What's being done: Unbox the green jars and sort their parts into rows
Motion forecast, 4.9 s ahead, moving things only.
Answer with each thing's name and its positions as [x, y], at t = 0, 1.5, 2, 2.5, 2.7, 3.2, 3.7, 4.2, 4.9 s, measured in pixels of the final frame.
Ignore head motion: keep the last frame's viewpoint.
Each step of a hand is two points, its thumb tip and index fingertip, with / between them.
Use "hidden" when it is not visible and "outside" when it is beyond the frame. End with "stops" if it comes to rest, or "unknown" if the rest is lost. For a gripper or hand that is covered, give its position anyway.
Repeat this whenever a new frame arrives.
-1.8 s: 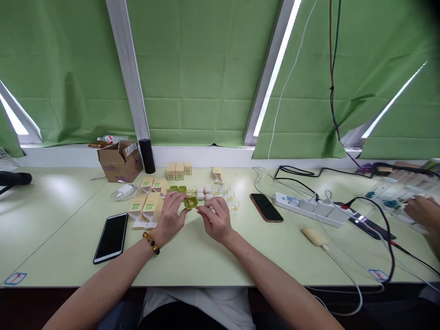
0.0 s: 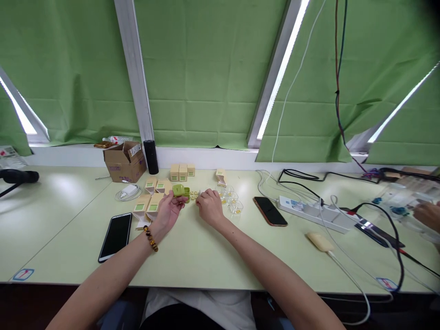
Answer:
green square lid: [179, 191] [186, 207] stops
cream carton with green label: [175, 168] [175, 168] [175, 168] [175, 168] [175, 168] [175, 168] [175, 168] [175, 168] [198, 199]
left hand: [174, 189]/[177, 194] [182, 210]/[182, 219] [180, 210]/[181, 217] [181, 210]/[184, 215] [182, 203]/[186, 203] [180, 173]/[182, 166] [182, 180]/[183, 171] [183, 179]/[185, 174] [196, 192]/[190, 188]
right hand: [202, 202]/[198, 205] [197, 227]/[198, 230] [197, 227]/[196, 228] [197, 227]/[196, 228] [197, 227]/[196, 228] [197, 227]/[196, 227] [197, 227]/[196, 227] [197, 228]/[195, 227] [206, 213]/[209, 192]

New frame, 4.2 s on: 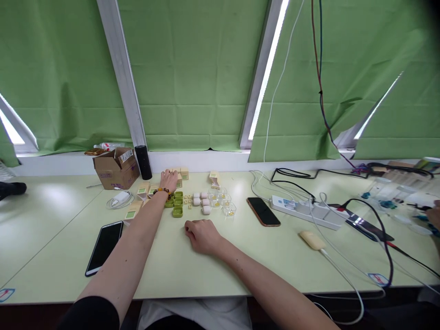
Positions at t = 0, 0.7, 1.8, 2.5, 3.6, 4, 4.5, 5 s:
cream carton with green label: [168, 173] [190, 204] [196, 210] [201, 210] [190, 215] [189, 214] [190, 209] [190, 210]
left hand: [177, 184]/[178, 178] [186, 197]/[181, 193] [182, 210]/[187, 202] [186, 212]/[187, 207] [183, 221]/[193, 213] [183, 222]/[194, 214] [185, 218]/[184, 206] [185, 219]/[187, 199]
right hand: [191, 233]/[189, 232] [198, 218]/[200, 196] [196, 220]/[204, 193] [197, 223]/[203, 200] [195, 224]/[195, 203] [197, 225]/[198, 204] [206, 205]/[214, 194] [207, 213]/[193, 208]

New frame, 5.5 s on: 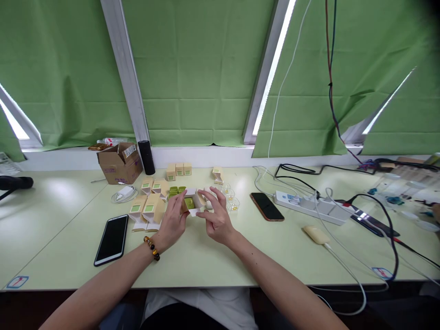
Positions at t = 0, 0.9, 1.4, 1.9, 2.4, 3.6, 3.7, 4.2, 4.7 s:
cream carton with green label: [192, 204] [188, 202] [178, 193] [184, 195] [193, 201] stops
green square lid: [190, 204] [198, 203] [201, 212] [199, 221] stops
clear square jar: hidden hidden [198, 217] [198, 229] [198, 229] [198, 229] [198, 229] [198, 229] hidden
left hand: [186, 210]/[187, 190] [181, 209]/[194, 194] [172, 200]/[175, 185] [181, 201]/[175, 184] [182, 201]/[188, 191] [191, 211]/[189, 194] [191, 210]/[189, 194] [193, 215]/[190, 195] [192, 211]/[191, 197]
right hand: [205, 215]/[196, 217] [204, 201]/[206, 205] [202, 207]/[203, 209] [201, 210]/[199, 205] [203, 204]/[196, 201] unknown

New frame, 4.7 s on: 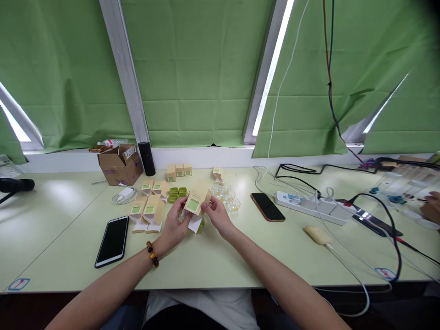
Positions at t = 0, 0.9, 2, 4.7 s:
cream carton with green label: [197, 202] [201, 204] [193, 219] [211, 172]
left hand: [193, 211]/[191, 198] [193, 210]/[191, 210] [181, 208]/[182, 208] [219, 174]/[215, 173]
right hand: [202, 201]/[199, 196] [206, 201]/[202, 200] [201, 218]/[205, 225] [208, 208]/[204, 209]

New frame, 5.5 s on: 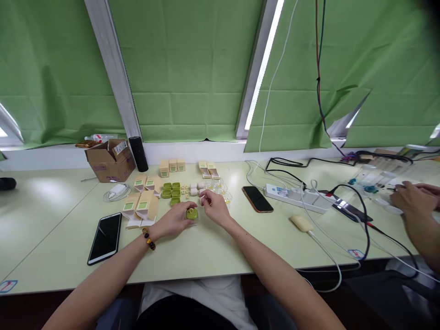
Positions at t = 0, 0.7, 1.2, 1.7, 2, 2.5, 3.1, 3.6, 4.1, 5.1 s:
green square lid: [192, 213] [189, 200] [195, 192] [201, 189] [202, 188] [195, 191] [185, 204] [173, 197] stops
clear square jar: [192, 220] [191, 207] [199, 196] [204, 195] [206, 193] [200, 196] [191, 205] [203, 196] [203, 196] [217, 201]
left hand: [196, 221]/[198, 207] [179, 196]/[188, 193] [184, 202]/[187, 196] [186, 202]/[187, 197] [185, 202]/[187, 198] [185, 198]/[189, 195] [182, 197]/[187, 195] [172, 191]/[175, 192] stops
right hand: [204, 200]/[199, 198] [186, 211]/[191, 194] [202, 197]/[199, 187] [211, 185]/[199, 192] [211, 185]/[200, 192] [197, 196]/[202, 187] [191, 209]/[190, 199] [201, 203]/[209, 188] [216, 185]/[210, 193] [221, 203]/[217, 205]

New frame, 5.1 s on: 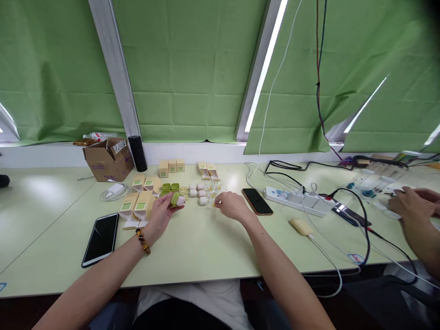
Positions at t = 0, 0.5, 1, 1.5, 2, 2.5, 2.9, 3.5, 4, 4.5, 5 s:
green square lid: [175, 199] [174, 200] [174, 199] [181, 206] [189, 200] [184, 199] [180, 197] [181, 206] [193, 201] [190, 201] [189, 202]
white inner pot: [181, 201] [181, 201] [180, 200] [186, 206] [191, 205] hidden hidden hidden [187, 203] stops
left hand: [173, 192]/[176, 194] [173, 193]/[176, 194] [175, 195]/[178, 196] [184, 201]/[188, 199] [182, 201]/[181, 192] [187, 203]/[181, 193] [181, 201]/[176, 189] [179, 210]/[179, 208] [182, 209]/[182, 200] [187, 209]/[188, 199] [188, 210]/[186, 200]
right hand: [220, 205]/[216, 206] [223, 205]/[218, 204] [206, 197]/[206, 193] [188, 212]/[187, 197] [194, 209]/[192, 197] [195, 202]/[198, 187] [195, 205]/[194, 192] [185, 219]/[188, 200] [193, 207]/[192, 196] [194, 201]/[191, 197] [188, 207]/[182, 196]

